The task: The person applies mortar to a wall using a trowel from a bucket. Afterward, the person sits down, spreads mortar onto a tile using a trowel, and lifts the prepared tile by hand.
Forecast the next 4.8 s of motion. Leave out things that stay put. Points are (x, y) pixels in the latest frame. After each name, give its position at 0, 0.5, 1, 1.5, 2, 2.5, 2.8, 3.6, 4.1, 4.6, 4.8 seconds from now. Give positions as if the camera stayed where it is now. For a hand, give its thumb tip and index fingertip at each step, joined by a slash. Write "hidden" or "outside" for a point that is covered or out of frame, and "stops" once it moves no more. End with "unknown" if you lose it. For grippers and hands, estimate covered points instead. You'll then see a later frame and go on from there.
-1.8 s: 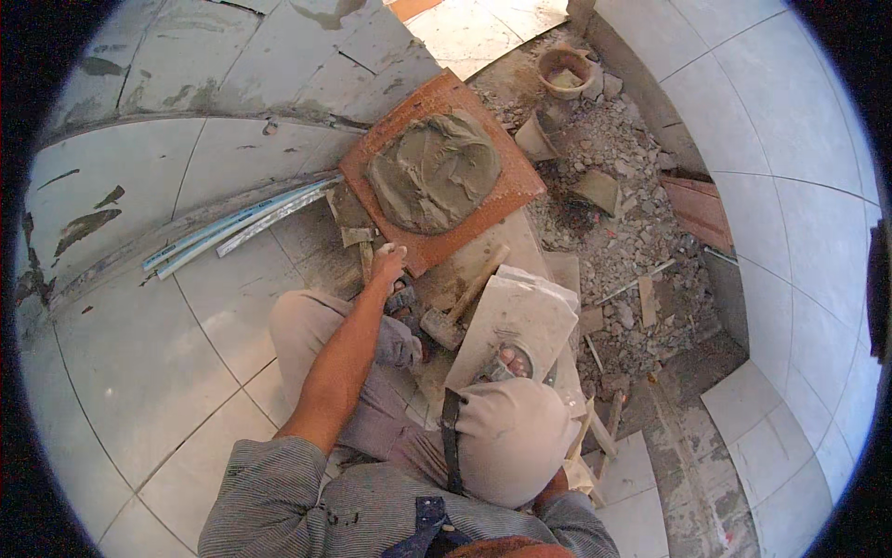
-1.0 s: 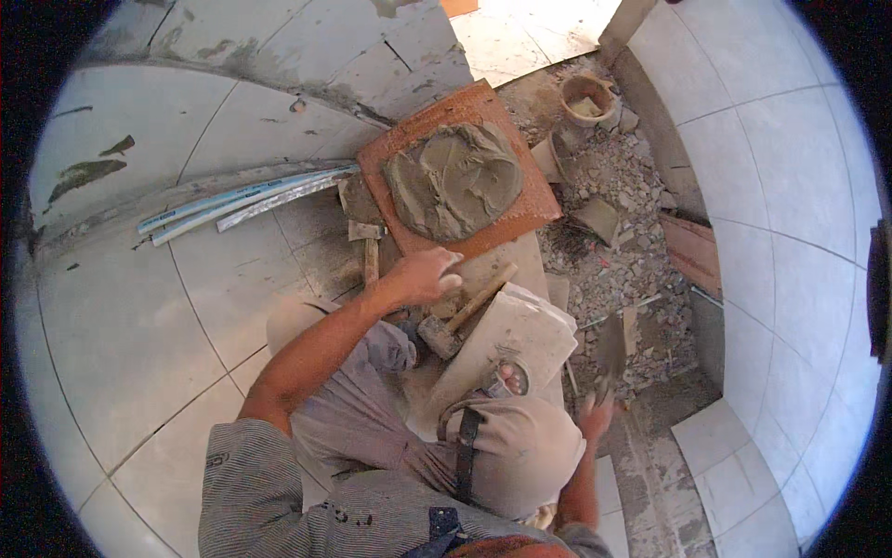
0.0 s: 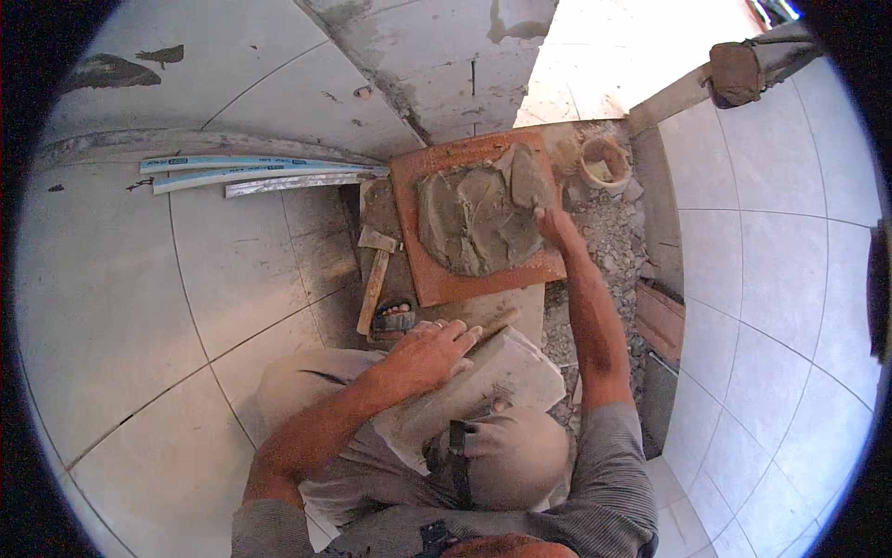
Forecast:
pointed steel trowel: (530, 188) (528, 276) (440, 217) (453, 198) (438, 215) (474, 193) (425, 206) (467, 272) (471, 265) (517, 267) (496, 278)
right hand: (522, 219)/(530, 215) (539, 304)/(544, 306) (463, 245)/(469, 245) (472, 220)/(479, 222) (449, 239)/(459, 242) (483, 216)/(489, 226) (436, 231)/(443, 235) (499, 271)/(490, 255) (499, 267)/(494, 249) (539, 303)/(545, 289) (521, 309)/(520, 300)

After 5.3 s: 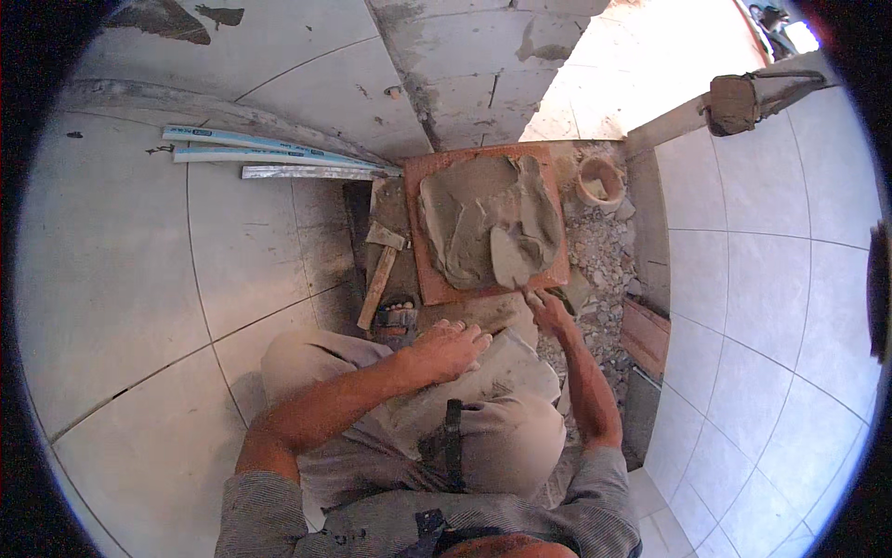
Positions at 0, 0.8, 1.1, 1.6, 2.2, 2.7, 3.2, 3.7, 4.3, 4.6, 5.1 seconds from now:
pointed steel trowel: (511, 266) (498, 231) (523, 249) (467, 285) (534, 272) (539, 270) (499, 250) (509, 218) (434, 206) (457, 220) (482, 283)
right hand: (529, 299)/(531, 286) (511, 260)/(517, 249) (526, 285)/(533, 275) (490, 305)/(490, 299) (549, 309)/(556, 297) (549, 307)/(549, 305) (525, 291)/(530, 275) (511, 259)/(514, 253) (456, 227)/(460, 231) (476, 247)/(481, 245) (516, 305)/(516, 299)

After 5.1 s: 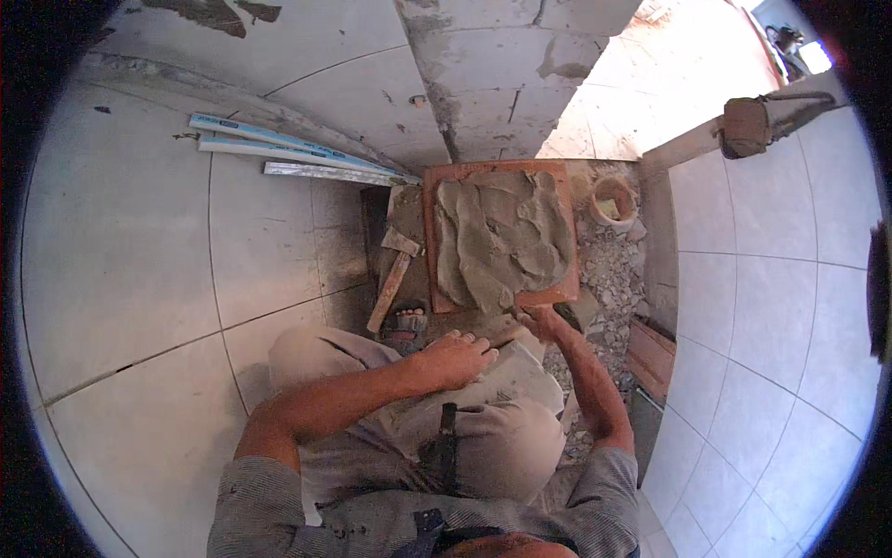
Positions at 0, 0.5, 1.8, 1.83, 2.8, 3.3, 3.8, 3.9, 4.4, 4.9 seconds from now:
pointed steel trowel: (493, 294) (542, 284) (525, 246) (531, 245) (541, 318) (586, 411) (461, 439) (469, 446) (587, 371) (570, 254)
left hand: (478, 381)/(491, 352) (476, 380)/(488, 355) (470, 383)/(487, 359) (471, 383)/(487, 360) (473, 386)/(489, 362) (465, 373)/(481, 348) (466, 342)/(474, 322) (457, 337)/(456, 322) (409, 311)/(403, 303) (420, 287)/(410, 283)
right hand: (526, 318)/(527, 312) (564, 324)/(571, 318) (521, 297)/(539, 283) (522, 295)/(540, 281) (573, 366)/(584, 359) (573, 445)/(585, 444) (443, 473)/(457, 468) (435, 465)/(444, 462) (574, 388)/(583, 380) (570, 278)/(573, 274)

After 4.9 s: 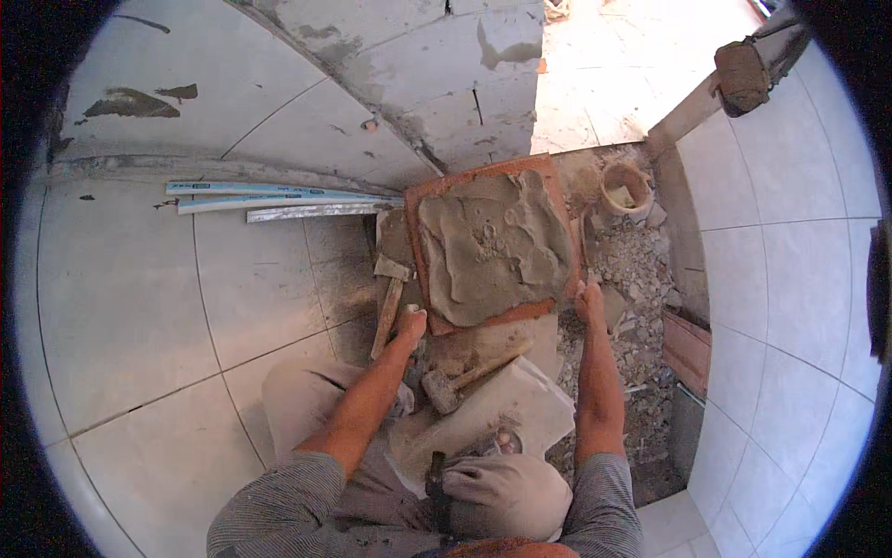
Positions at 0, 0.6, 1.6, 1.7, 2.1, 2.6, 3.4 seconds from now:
terracotta-backed square tile with mortar: (493, 244) (489, 239) (500, 286) (512, 286) (503, 283) (501, 312) (473, 305)
left hand: (427, 309)/(419, 305) (435, 299)/(424, 295) (421, 324)/(422, 326) (426, 322)/(428, 323) (418, 322)/(421, 322) (390, 338)/(395, 338) (407, 312)/(416, 308)
right hand: (584, 281)/(588, 275) (584, 280)/(587, 274) (592, 322)/(595, 326) (597, 319)/(601, 323) (598, 318)/(603, 320) (580, 346)/(575, 348) (577, 276)/(576, 279)

